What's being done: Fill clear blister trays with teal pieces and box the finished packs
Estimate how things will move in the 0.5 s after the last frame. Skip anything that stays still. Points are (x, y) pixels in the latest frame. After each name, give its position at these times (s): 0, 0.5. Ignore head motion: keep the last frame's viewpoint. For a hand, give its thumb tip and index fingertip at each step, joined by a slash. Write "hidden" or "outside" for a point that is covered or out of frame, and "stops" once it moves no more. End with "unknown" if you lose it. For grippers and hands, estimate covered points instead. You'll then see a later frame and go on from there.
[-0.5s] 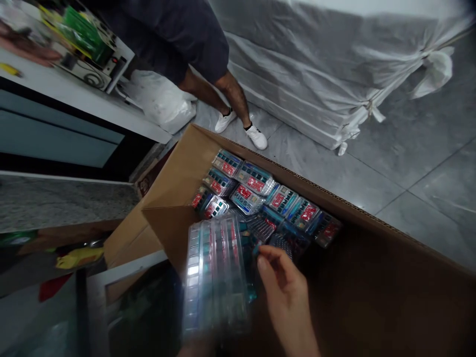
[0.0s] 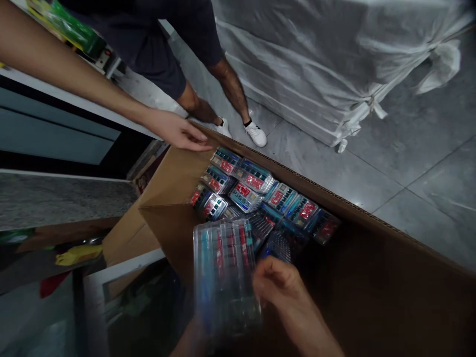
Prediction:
stack of clear blister packs: (225, 278) (233, 293)
right hand: (255, 279)/(258, 289) (266, 288)/(272, 301)

